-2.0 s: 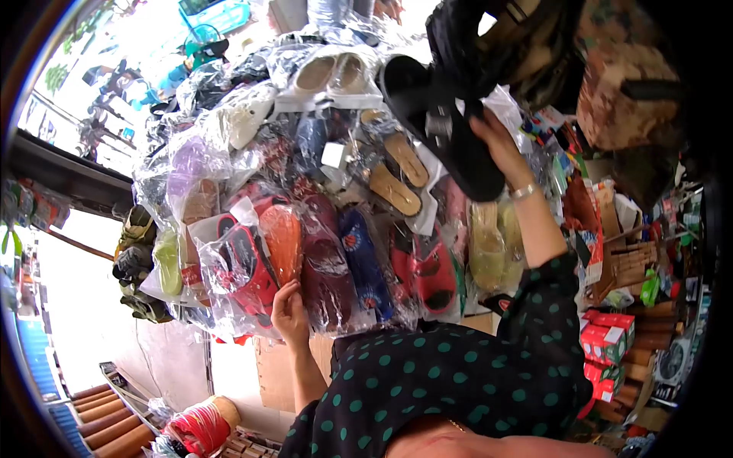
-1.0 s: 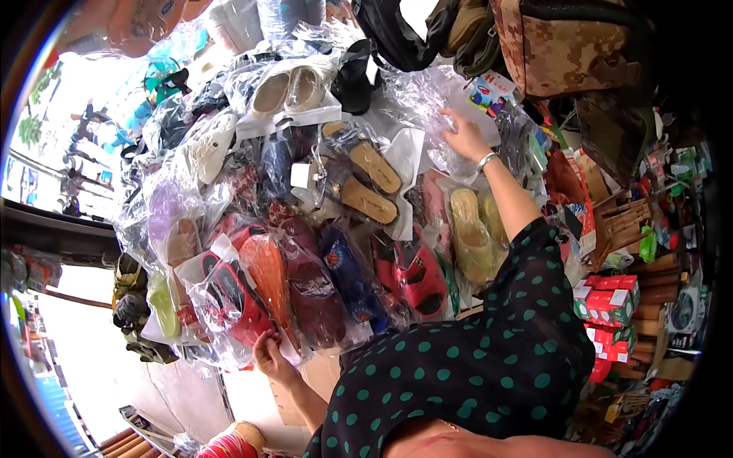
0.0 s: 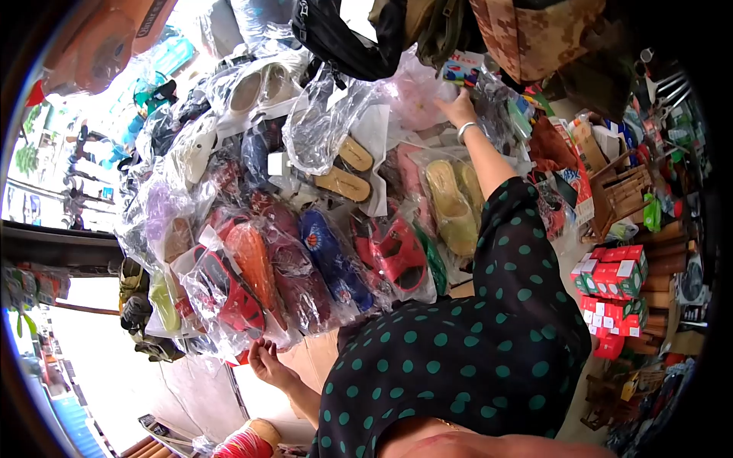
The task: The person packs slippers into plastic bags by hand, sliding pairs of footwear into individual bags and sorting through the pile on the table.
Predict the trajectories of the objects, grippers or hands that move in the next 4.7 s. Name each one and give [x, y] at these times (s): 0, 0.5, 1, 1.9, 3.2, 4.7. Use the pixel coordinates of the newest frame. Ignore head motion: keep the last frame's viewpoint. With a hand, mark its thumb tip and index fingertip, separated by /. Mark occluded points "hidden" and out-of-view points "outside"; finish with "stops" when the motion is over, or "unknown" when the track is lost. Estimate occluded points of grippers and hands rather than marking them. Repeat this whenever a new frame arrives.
white-edged plastic bag with handle slot: hidden [505, 123] [429, 246] [347, 253] [254, 255] [175, 314]
black slipper with red stripes: [483, 265] [483, 265] hidden hidden [494, 269] [418, 178]
bagged red and black sandals: [391, 252] [391, 252] [391, 252] [391, 252] [391, 252] [404, 214]
left hand: [258, 348]/[255, 341] [269, 309]/[267, 301] [334, 258]/[340, 237] [274, 288]/[266, 273] [250, 310]/[233, 307] [201, 356]/[195, 353]
right hand: [439, 94]/[456, 93] [563, 154]/[553, 132] [490, 236]/[455, 227] [441, 228]/[439, 224] [466, 276]/[473, 272] [443, 192]/[437, 194]

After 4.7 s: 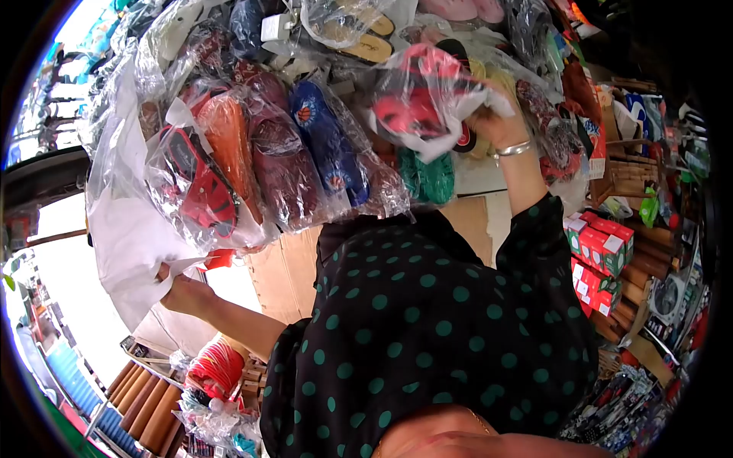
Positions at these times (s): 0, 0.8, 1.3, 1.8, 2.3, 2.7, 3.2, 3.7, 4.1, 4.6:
white-edged plastic bag with handle slot: [128, 212] [129, 230] [135, 256] [130, 329] [153, 166] [228, 141] [214, 147] [298, 100] [310, 123] [305, 138]
black slipper with red stripes: [456, 63] [456, 63] [456, 63] [456, 63] [442, 72] [453, 62] [305, 154] [266, 132] [254, 131] [257, 151]
bagged red and black sandals: [424, 97] [408, 138] [423, 126] stops
bagged tan-soled sandals: [366, 34] [366, 34] [366, 34] outside [364, 8] stops
left hand: [156, 263]/[151, 261] [162, 285]/[152, 287] [165, 314]/[156, 316] [145, 357]/[146, 357] [163, 186]/[161, 185] [224, 169]/[215, 161] [204, 172]/[201, 161] [302, 204]/[308, 183] [305, 216]/[307, 204] [293, 212]/[290, 198]
right hand: [478, 82]/[471, 82] [468, 142]/[452, 112] [301, 90]/[290, 73] [319, 29]/[316, 5] [445, 110]/[456, 104] [459, 93]/[466, 81] [324, 179]/[319, 153] [297, 164]/[286, 154] [274, 167]/[280, 133] [455, 94]/[461, 72]

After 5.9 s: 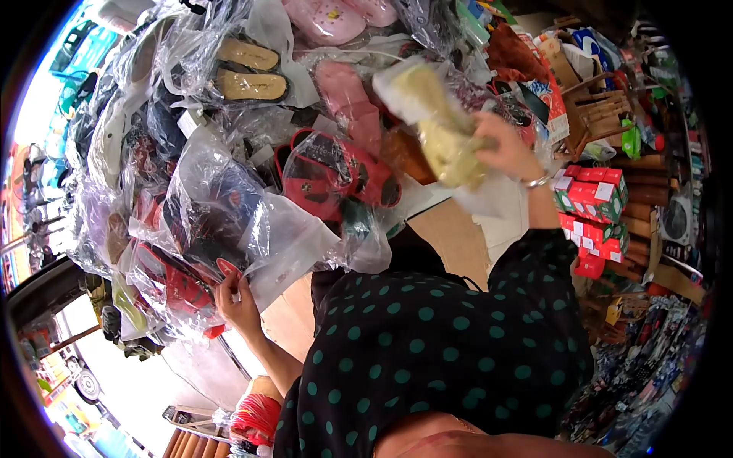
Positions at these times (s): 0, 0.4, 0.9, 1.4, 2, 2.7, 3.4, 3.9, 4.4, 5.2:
white-edged plastic bag with handle slot: [243, 218] [244, 218] [254, 214] [258, 231] stops
bagged red and black sandals: [336, 177] [336, 177] [336, 177] [331, 171] [327, 177] [316, 177] stops
bagged yellow slippers: [438, 126] [427, 164] [423, 182] stops
bagged pink slippers: [347, 103] [347, 103] [347, 103] [343, 88] [373, 109] [365, 146] stops
bagged tan-soled sandals: [249, 71] [249, 71] [249, 71] [249, 71] [249, 71] [254, 79] [150, 53] [125, 79] [129, 91] [110, 158]
bagged black patterned slippers: hidden hidden hidden hidden hidden hidden [279, 61] [303, 38] [336, 63] [296, 83]
bagged small red slippers: hidden hidden hidden hidden hidden hidden [216, 76] [216, 76] [216, 76] [194, 97]
left hand: [241, 280]/[234, 273] [241, 289]/[233, 280] [258, 270]/[242, 256] [353, 180]/[344, 163] [339, 196]/[336, 193] [249, 104]/[255, 101] [113, 86]/[133, 64] [89, 125]/[108, 99] [92, 146]/[110, 122] [98, 223]/[101, 199]
right hand: [478, 153]/[476, 137] [442, 193]/[438, 183] [369, 121]/[366, 103] [342, 102]/[354, 78] [398, 46]/[394, 40] [342, 95]/[334, 82] [291, 84]/[296, 62] [339, 14]/[333, 17] [351, 58]/[352, 48] [219, 131]/[227, 111]

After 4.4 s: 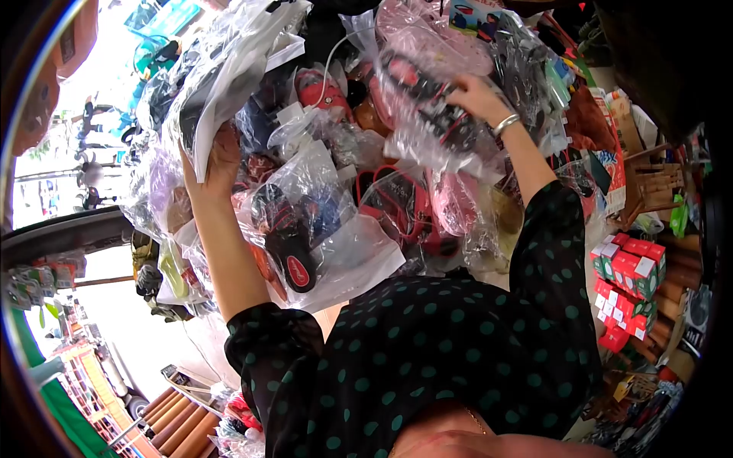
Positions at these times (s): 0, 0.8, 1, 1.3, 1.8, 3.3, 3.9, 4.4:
bagged tan-soled sandals: [229, 86] [198, 143] [197, 150] [197, 159] [194, 184] [233, 236] [241, 253] [236, 209]
bagged black patterned slippers: [433, 105] [395, 119] stops
bagged small red slippers: [322, 94] [293, 106] [273, 138] stops
pair of red and black cartoon slides: hidden hidden [326, 88] [326, 88] [364, 107] [347, 32] [296, 182] [404, 37]
clear plastic bag with blue label: [307, 128] [307, 128] [271, 97] [264, 100] [236, 161] stops
left hand: [182, 130]/[206, 112] [174, 203]/[183, 181] [179, 214]/[185, 191] [176, 226]/[182, 200] [179, 257]/[184, 235] [214, 290]/[223, 283] [221, 309]/[228, 294] [215, 264]/[223, 252]
right hand: [449, 106]/[450, 95] [311, 144]/[320, 125] [295, 171]/[298, 151] [307, 142]/[301, 137] [330, 82]/[334, 78] [393, 45]/[390, 35] [354, 149]/[328, 139] [441, 103]/[437, 70]

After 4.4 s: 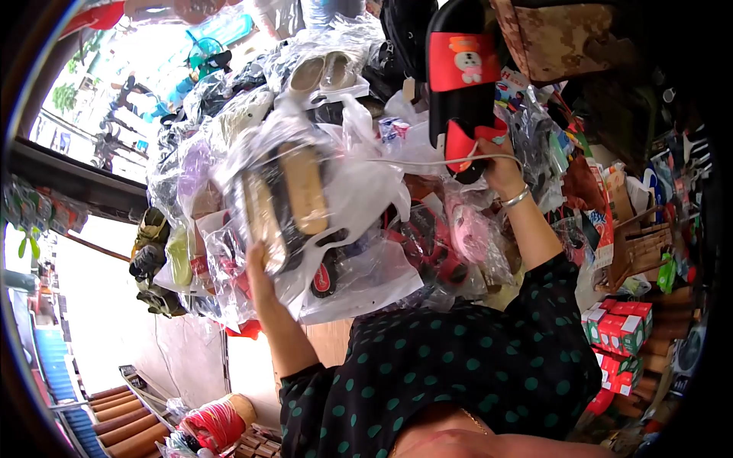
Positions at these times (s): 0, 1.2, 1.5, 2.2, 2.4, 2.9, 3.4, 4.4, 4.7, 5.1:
bagged tan-soled sandals: [292, 197] [391, 167] stops
bagged black patterned slippers: [430, 162] [430, 162] [460, 171] stops
pair of red and black cartoon slides: [464, 94] [403, 152] [378, 157] [378, 157] [368, 151] [360, 144] [342, 260] [313, 229] [338, 225] [333, 230]
clear plastic bag with blue label: [389, 132] [301, 172] [286, 199] [286, 199] [271, 195] [247, 200] [257, 180] [277, 154] [312, 180] [295, 189]
left hand: [254, 241]/[260, 236] [270, 205]/[255, 194] [281, 244]/[256, 230] [315, 246]/[305, 224] [297, 248]/[290, 232] [273, 245]/[277, 237] [283, 204]/[284, 199] [317, 270]/[316, 266] [303, 261]/[296, 249] [325, 250]/[326, 245]
right hand: [477, 145]/[477, 123] [439, 164]/[437, 149] [466, 194]/[457, 174] [414, 194]/[417, 176] [372, 174]/[391, 160] [379, 168]/[386, 147] [392, 302]/[383, 259] [360, 276]/[359, 237] [360, 268]/[367, 234] [360, 263]/[360, 242]

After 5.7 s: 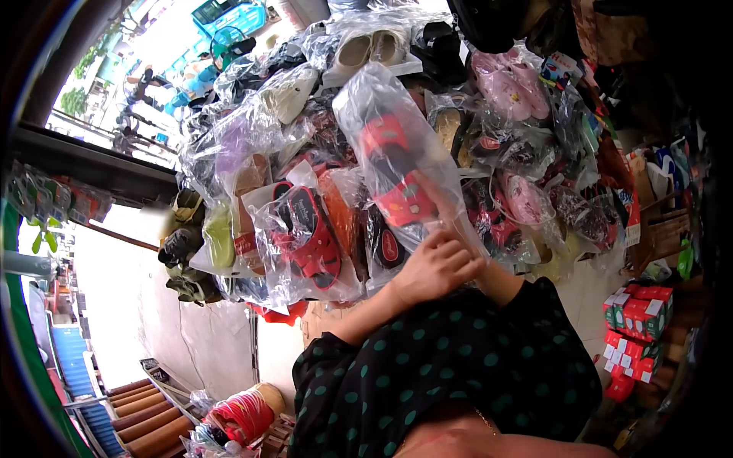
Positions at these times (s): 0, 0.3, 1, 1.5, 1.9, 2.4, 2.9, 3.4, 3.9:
pair of red and black cartoon slides: [395, 172] [391, 166] [401, 160] [443, 170] [435, 187] [481, 218] [514, 212] [471, 248] [446, 223]
clear plastic bag with blue label: [399, 160] [415, 184] [418, 203] [437, 199] [410, 210] [472, 207] [517, 209] [466, 242] [446, 226]
left hand: [458, 260]/[466, 251] [479, 293]/[487, 285] [384, 262]/[378, 250] [359, 243]/[359, 216] [309, 243]/[365, 186] [327, 197]/[364, 197] [485, 289]/[467, 268] [448, 238]/[441, 239] [417, 246]/[414, 234]
right hand: [419, 210]/[419, 176] [414, 195]/[413, 164] [459, 277]/[448, 248] [507, 205]/[516, 203] [515, 331]/[513, 299] [580, 208]/[565, 210] [438, 269]/[445, 243] [458, 217]/[464, 218] [424, 251]/[424, 218]

